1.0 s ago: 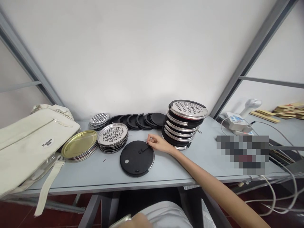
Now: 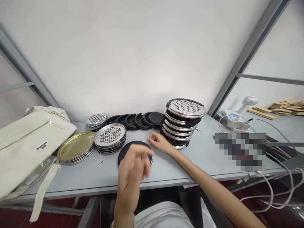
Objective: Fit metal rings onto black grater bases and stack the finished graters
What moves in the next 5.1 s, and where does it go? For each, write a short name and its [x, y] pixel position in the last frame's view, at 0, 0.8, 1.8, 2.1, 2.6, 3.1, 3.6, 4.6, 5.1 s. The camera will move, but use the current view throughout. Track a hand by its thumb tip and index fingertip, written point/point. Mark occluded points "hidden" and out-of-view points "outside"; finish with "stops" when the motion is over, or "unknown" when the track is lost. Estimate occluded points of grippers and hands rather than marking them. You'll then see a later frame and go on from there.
round black grater base: [135, 158] [142, 164] stops
small metal wire clip: [149, 147] [158, 152] [157, 153] [158, 152] [157, 152] [157, 152] [157, 150] [157, 150] [158, 152]
left hand: [144, 155]/[149, 152] [152, 157]/[156, 155] [153, 158]/[155, 156] [153, 157]/[155, 156] [152, 157]/[155, 156] [152, 157]/[155, 156] [153, 155]/[156, 155] [150, 155]/[154, 154] [151, 158]/[155, 156]
right hand: [148, 140]/[150, 141] [158, 147]/[161, 153] [158, 150]/[164, 157] stops

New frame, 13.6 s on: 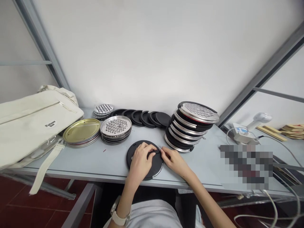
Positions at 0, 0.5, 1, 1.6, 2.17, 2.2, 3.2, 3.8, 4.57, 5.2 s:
left hand: [153, 153]/[157, 151] [151, 151]/[156, 149] [152, 152]/[157, 151] [155, 154]/[157, 153] [157, 153]/[161, 150] stops

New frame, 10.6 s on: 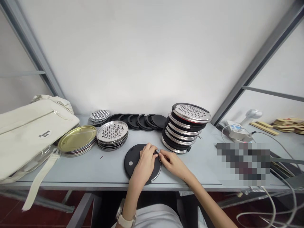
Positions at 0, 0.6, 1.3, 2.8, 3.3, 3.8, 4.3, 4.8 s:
round black grater base: [143, 164] [136, 158] [135, 159] [137, 155] stops
small metal wire clip: [158, 152] [157, 155] [158, 150] [151, 145] stops
left hand: [155, 154]/[160, 155] [145, 151]/[152, 152] [146, 149]/[147, 149] [148, 150]/[151, 146] [149, 149]/[151, 148] [149, 148]/[156, 139] [149, 149]/[153, 143] [149, 149]/[153, 145]
right hand: [159, 154]/[164, 162] [159, 155]/[167, 161] [159, 153]/[165, 160] [152, 147]/[153, 153] stops

